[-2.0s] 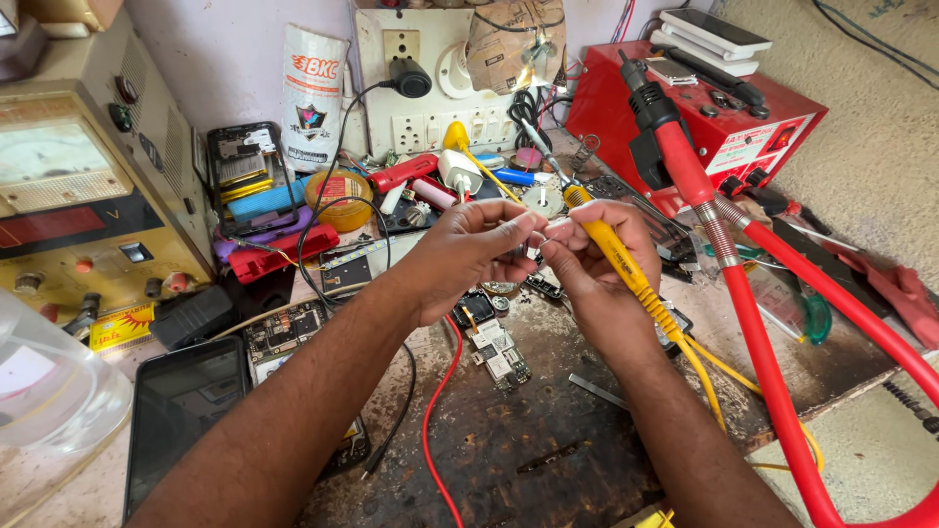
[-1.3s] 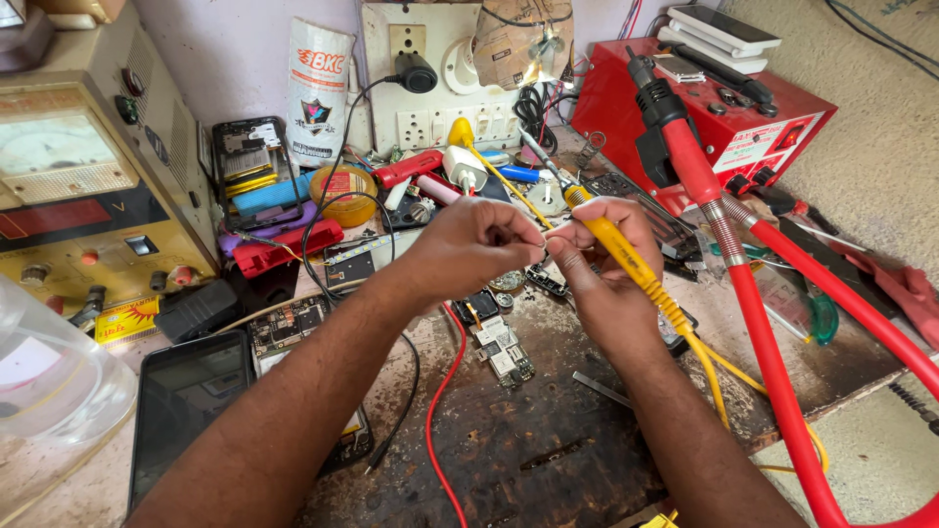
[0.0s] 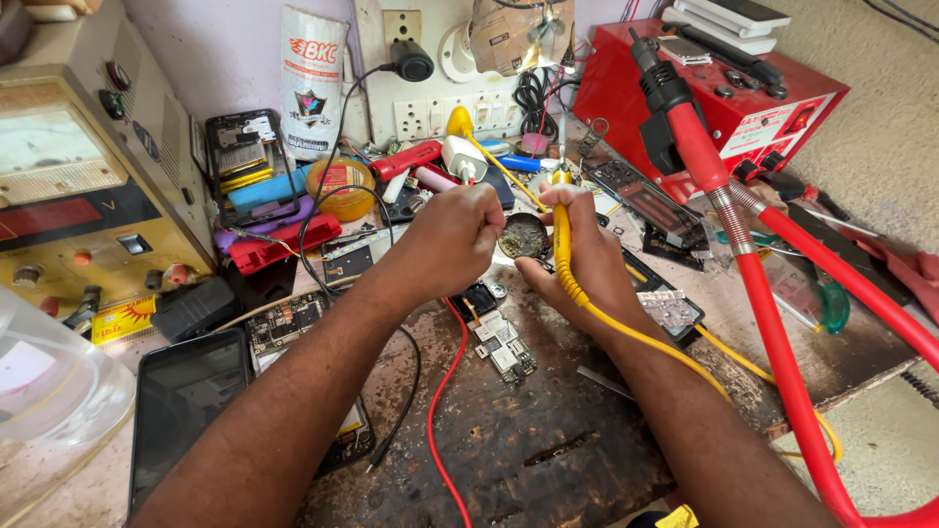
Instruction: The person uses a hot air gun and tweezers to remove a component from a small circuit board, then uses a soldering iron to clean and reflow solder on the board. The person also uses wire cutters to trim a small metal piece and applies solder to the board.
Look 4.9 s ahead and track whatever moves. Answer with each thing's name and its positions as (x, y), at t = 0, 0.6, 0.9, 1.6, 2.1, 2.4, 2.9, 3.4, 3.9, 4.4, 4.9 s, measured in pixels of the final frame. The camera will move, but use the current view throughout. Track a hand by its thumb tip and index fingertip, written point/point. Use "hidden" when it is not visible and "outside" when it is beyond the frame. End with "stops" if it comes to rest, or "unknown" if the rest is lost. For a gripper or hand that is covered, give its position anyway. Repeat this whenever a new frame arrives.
yellow soldering iron: (562, 213) (579, 200) (575, 205) (568, 211) (676, 240) (778, 345) (736, 381) (712, 375) (712, 375) (712, 373) (768, 362)
small round flux tin: (522, 236) (533, 224) (530, 227) (528, 237) (513, 257) stops
left hand: (489, 225)/(490, 223) (492, 219)/(493, 215) (499, 228)/(493, 204) (494, 234)/(497, 223) (490, 321)/(495, 314) (514, 353)/(516, 346) (521, 358)/(521, 338) (520, 358)/(521, 339) (519, 358)/(520, 338) (519, 360)/(520, 340) (503, 302)/(509, 271)
right hand: (517, 264)/(549, 196) (524, 256)/(568, 196) (523, 255)/(564, 201) (518, 265)/(556, 202) (637, 240)/(658, 201) (762, 338)/(746, 332) (707, 371)/(709, 360) (681, 368)/(680, 364) (679, 369)/(680, 361) (676, 368)/(676, 361) (759, 353)/(746, 345)

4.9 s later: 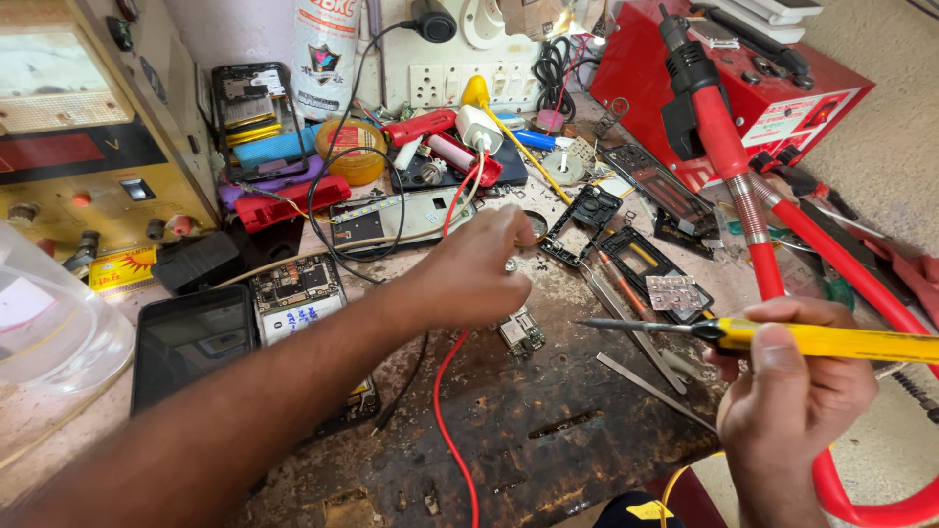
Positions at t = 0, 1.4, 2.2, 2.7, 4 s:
yellow soldering iron: (785, 339) (758, 354) (734, 364) (721, 368) (706, 386)
small phone circuit board: (518, 329) (501, 321) (496, 315) (500, 316) hidden
left hand: (514, 272)/(522, 241) (476, 359)/(535, 310) (479, 352)/(535, 304) (486, 339)/(531, 310) unknown
right hand: (777, 329)/(763, 322) (749, 340)/(733, 337) (721, 348)/(726, 342) (710, 357)/(717, 350) (683, 375)/(701, 361)

